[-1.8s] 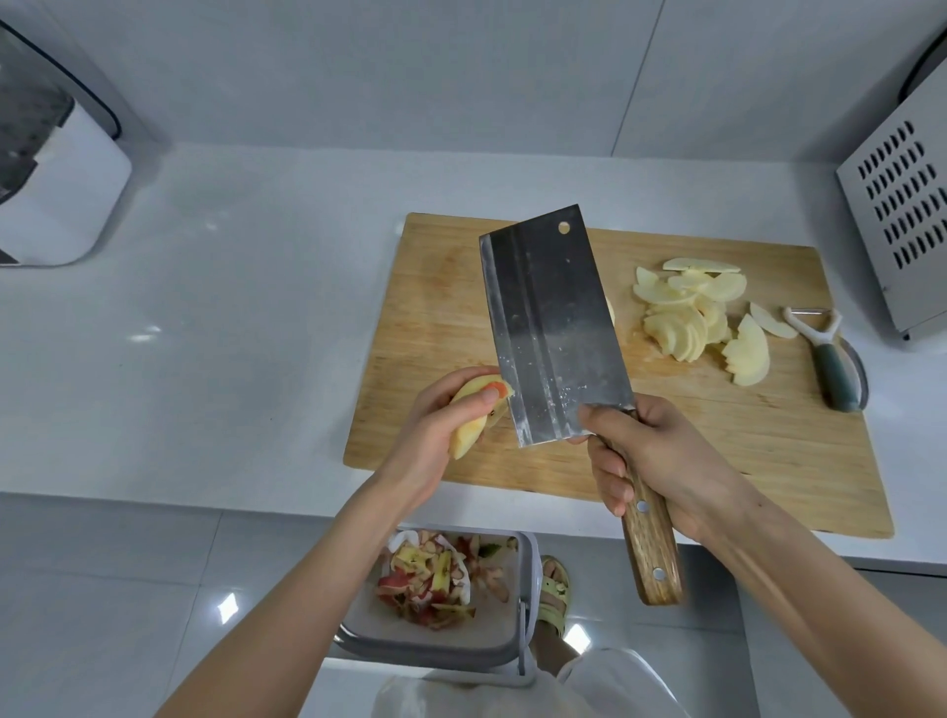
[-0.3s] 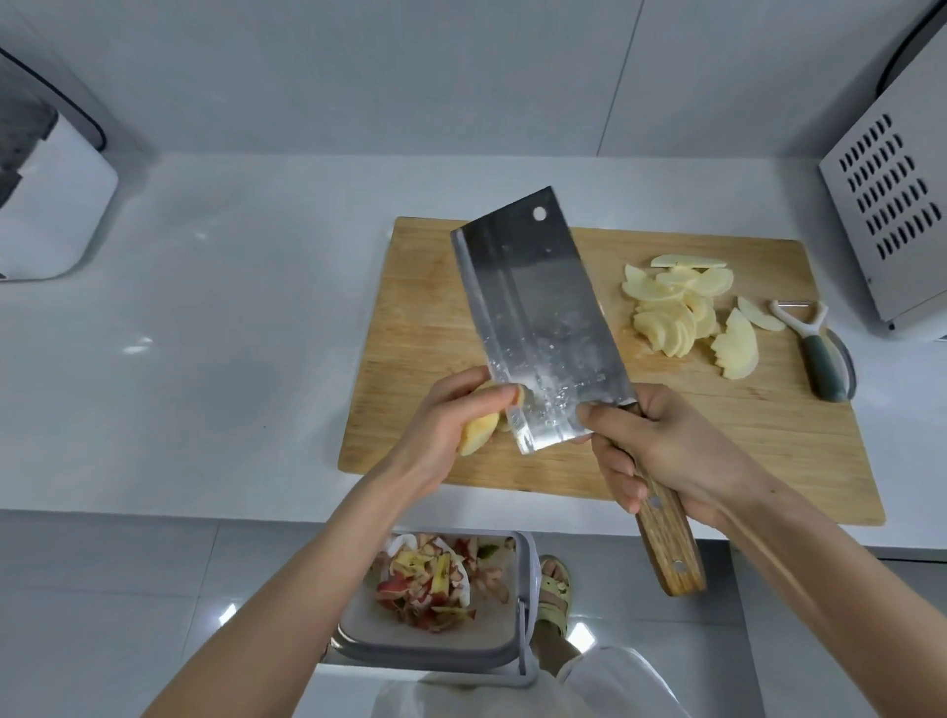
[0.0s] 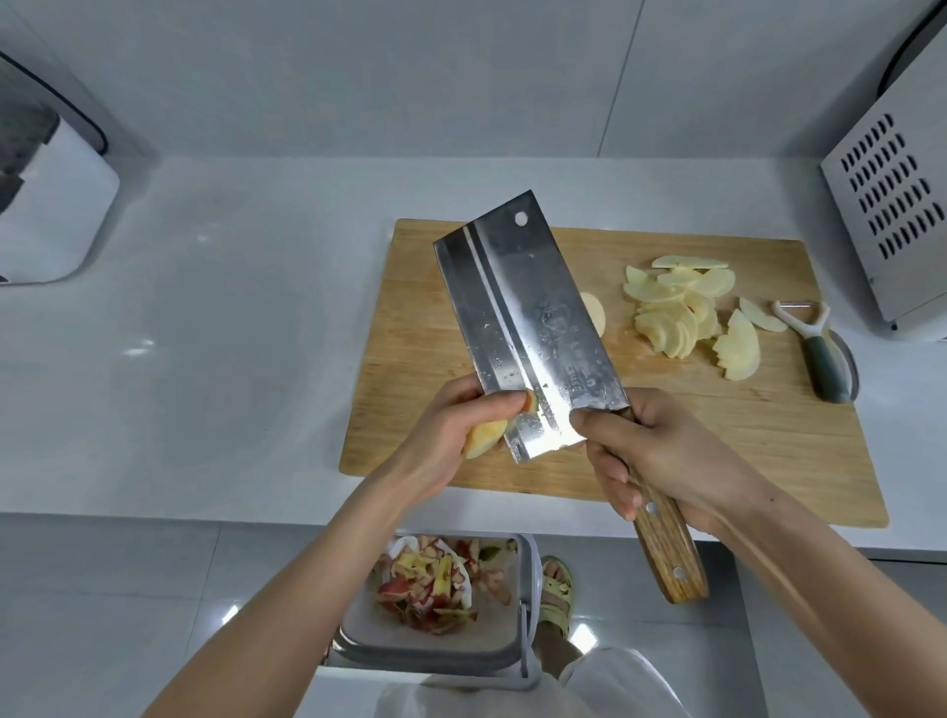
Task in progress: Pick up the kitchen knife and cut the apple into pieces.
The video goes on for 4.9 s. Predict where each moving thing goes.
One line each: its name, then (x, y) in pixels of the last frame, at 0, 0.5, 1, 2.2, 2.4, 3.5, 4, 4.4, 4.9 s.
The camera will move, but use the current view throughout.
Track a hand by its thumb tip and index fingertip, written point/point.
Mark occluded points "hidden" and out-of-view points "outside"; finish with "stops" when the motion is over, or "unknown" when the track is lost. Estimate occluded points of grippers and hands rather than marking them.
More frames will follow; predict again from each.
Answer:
cleaver with wooden handle: (552, 360) (591, 317) (473, 400) (528, 375) (540, 387) (548, 395) (561, 378) (567, 369) (552, 372)
peeled apple half: (490, 425) (491, 410) (493, 376) (427, 384) (421, 392) (452, 421) (471, 409) (471, 400) (464, 398)
left hand: (534, 402)/(545, 388) (514, 391)/(527, 379) (515, 407)/(505, 370) (402, 357)/(454, 353) (391, 357)/(443, 364) (438, 391)/(460, 409) (482, 393)/(491, 386) (495, 394)/(490, 381) (496, 387)/(487, 381)
right hand: (567, 414)/(621, 467) (608, 370)/(646, 418) (581, 429)/(591, 470) (536, 419)/(555, 458) (542, 426)/(538, 448) (559, 439)/(577, 470) (566, 422)/(582, 454) (567, 409)/(566, 428) (549, 411)/(546, 427)

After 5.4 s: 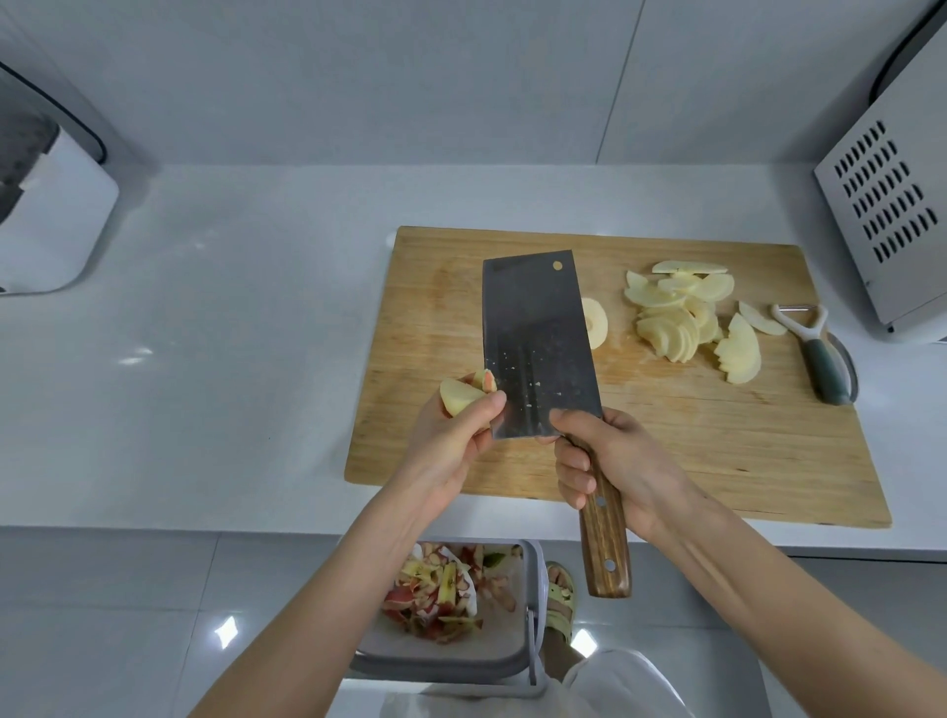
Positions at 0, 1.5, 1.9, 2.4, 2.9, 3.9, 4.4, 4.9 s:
cleaver with wooden handle: (547, 376) (557, 350) (557, 356) (555, 349) (436, 372) (467, 385) (509, 366) (587, 388)
peeled apple half: (466, 397) (469, 387) (466, 385) (470, 385) (463, 374) (470, 395) (449, 391) (492, 413)
left hand: (507, 396)/(492, 382) (495, 385)/(492, 360) (498, 380)/(492, 360) (473, 363)/(488, 355) (454, 374)/(460, 367) (470, 398)/(476, 381) (449, 388)/(437, 361) (502, 384)/(509, 352)
right hand: (544, 413)/(549, 430) (551, 402)/(553, 427) (548, 405)/(554, 425) (548, 401)/(554, 426) (533, 459)/(539, 475) (536, 477)/(550, 460) (553, 441)/(573, 470) (587, 430)/(594, 453)

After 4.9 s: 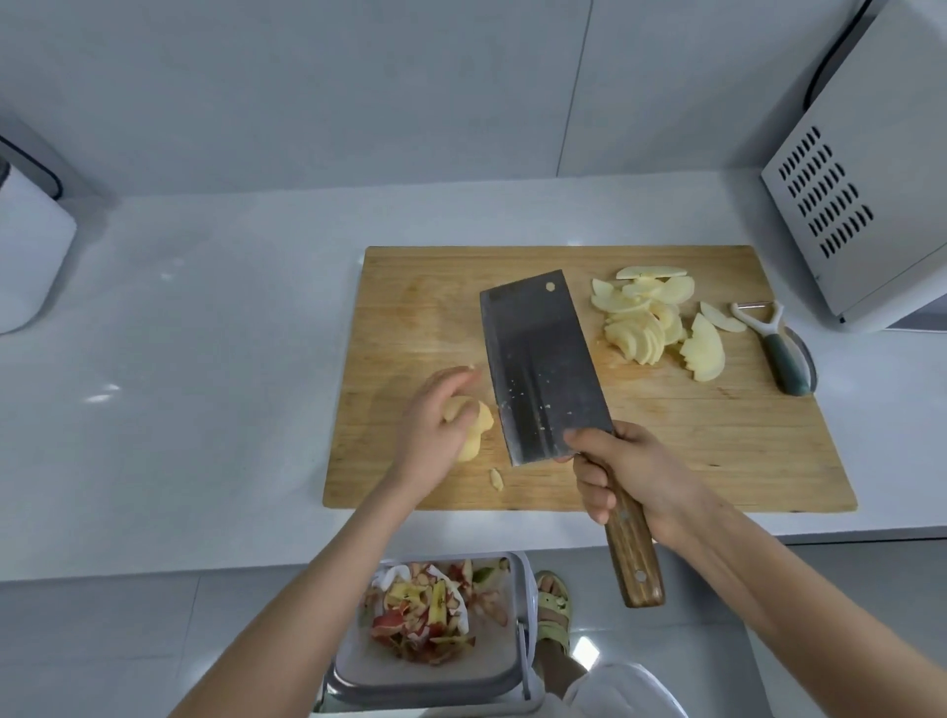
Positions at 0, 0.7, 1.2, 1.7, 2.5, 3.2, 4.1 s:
cleaver with wooden handle: (556, 397) (580, 401) (564, 421) (545, 380) (528, 374) (487, 374) (487, 373)
peeled apple half: (469, 426) (459, 427) (461, 425) (477, 406) (482, 408) (493, 415) (490, 421)
left hand: (475, 398)/(480, 366) (481, 522)/(508, 482) (462, 462)/(454, 429) (511, 408)/(467, 381) (489, 424)/(487, 370) (477, 443)/(489, 406) (481, 435)/(490, 404)
right hand: (559, 438)/(567, 460) (581, 439)/(583, 460) (582, 463)/(584, 476) (588, 429)/(604, 448) (565, 419)/(577, 436) (550, 426)/(547, 433) (541, 419)/(542, 433)

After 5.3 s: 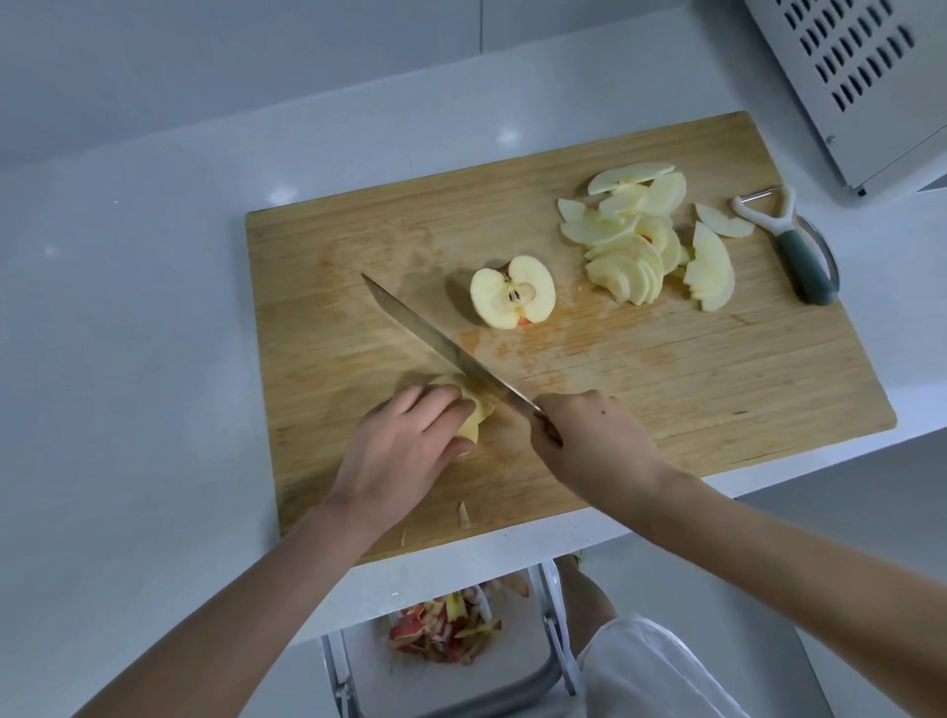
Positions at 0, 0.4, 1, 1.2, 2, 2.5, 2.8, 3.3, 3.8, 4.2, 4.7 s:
cleaver with wooden handle: (465, 358) (442, 378) (470, 351) (458, 370) (459, 353) (433, 359) (451, 363) (433, 360) (447, 369) (433, 357) (444, 370)
left hand: (467, 434)/(463, 404) (471, 434)/(464, 405) (472, 426)/(467, 391) (475, 419)/(466, 391) stops
right hand: (536, 413)/(556, 441) (530, 427)/(544, 446) (552, 396)/(575, 422) (553, 408)/(575, 434) (543, 397)/(566, 420) (519, 399)/(530, 413) (540, 408)/(564, 435) (515, 397)/(521, 410) (539, 405)/(569, 434) (509, 393)/(527, 411) (539, 404)/(566, 432)

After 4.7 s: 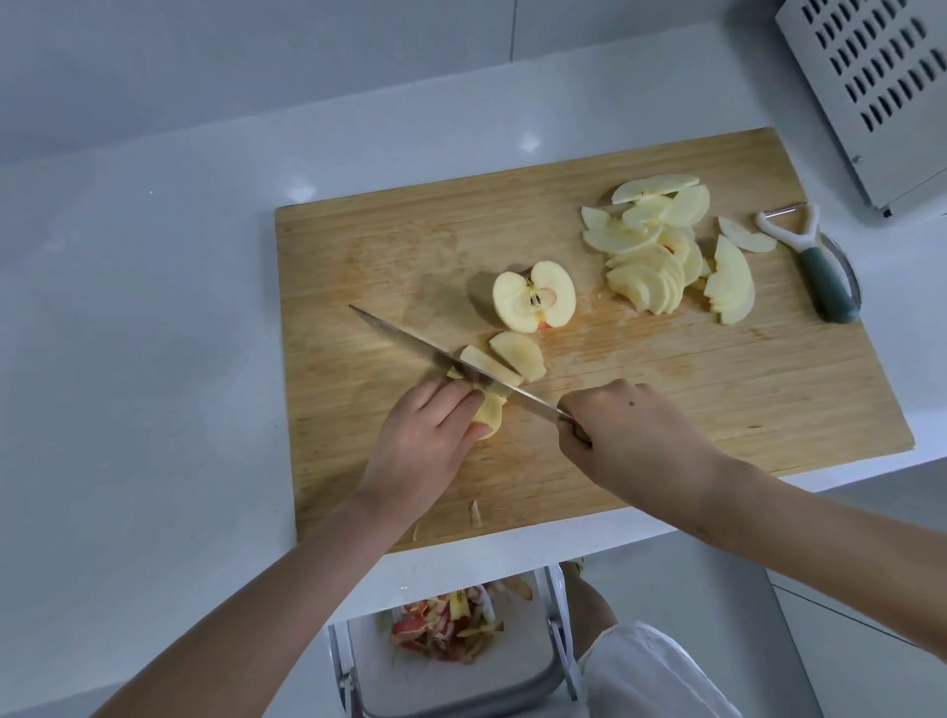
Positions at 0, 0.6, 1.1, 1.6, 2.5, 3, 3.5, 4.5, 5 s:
cleaver with wooden handle: (466, 369) (466, 360) (443, 361) (465, 341) (444, 363) (456, 373) (443, 365) (444, 367) (456, 380)
right hand: (558, 407)/(585, 436) (559, 406)/(586, 434) (519, 397)/(534, 414) (542, 394)/(566, 417) (518, 399)/(529, 412) (550, 408)/(576, 437) (518, 407)/(541, 428) (519, 409)/(541, 430) (549, 419)/(578, 446)

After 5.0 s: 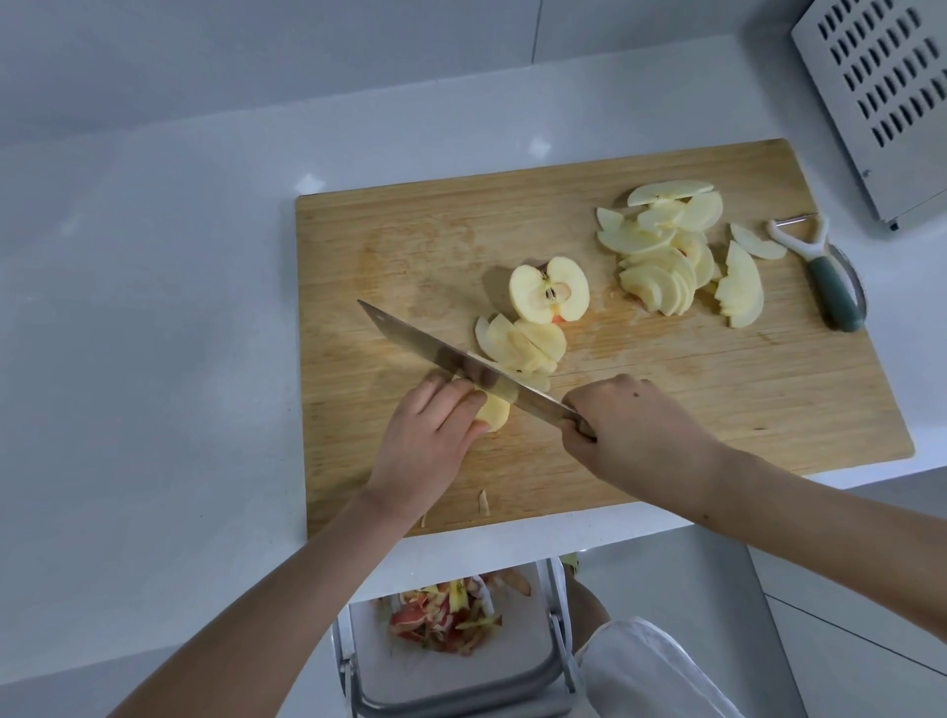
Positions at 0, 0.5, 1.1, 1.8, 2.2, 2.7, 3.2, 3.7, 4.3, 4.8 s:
cleaver with wooden handle: (473, 369) (445, 359) (456, 360) (473, 370) (452, 367) (467, 379) (459, 371) (466, 365) (440, 366) (461, 373)
peeled apple half: (490, 407) (488, 409) (476, 407) (478, 407) (474, 414) stops
left hand: (484, 414)/(477, 390) (480, 414)/(474, 393) (474, 407)/(453, 395) (475, 410)/(454, 395) (476, 413)/(457, 397) (477, 411)/(454, 398) stops
right hand: (563, 410)/(591, 436) (519, 403)/(534, 417) (541, 410)/(568, 432) (558, 413)/(589, 440) (527, 414)/(544, 432) (548, 424)/(579, 452) (545, 418)/(573, 442) (549, 422)/(578, 449) (515, 417)/(539, 436) (548, 427)/(580, 453)

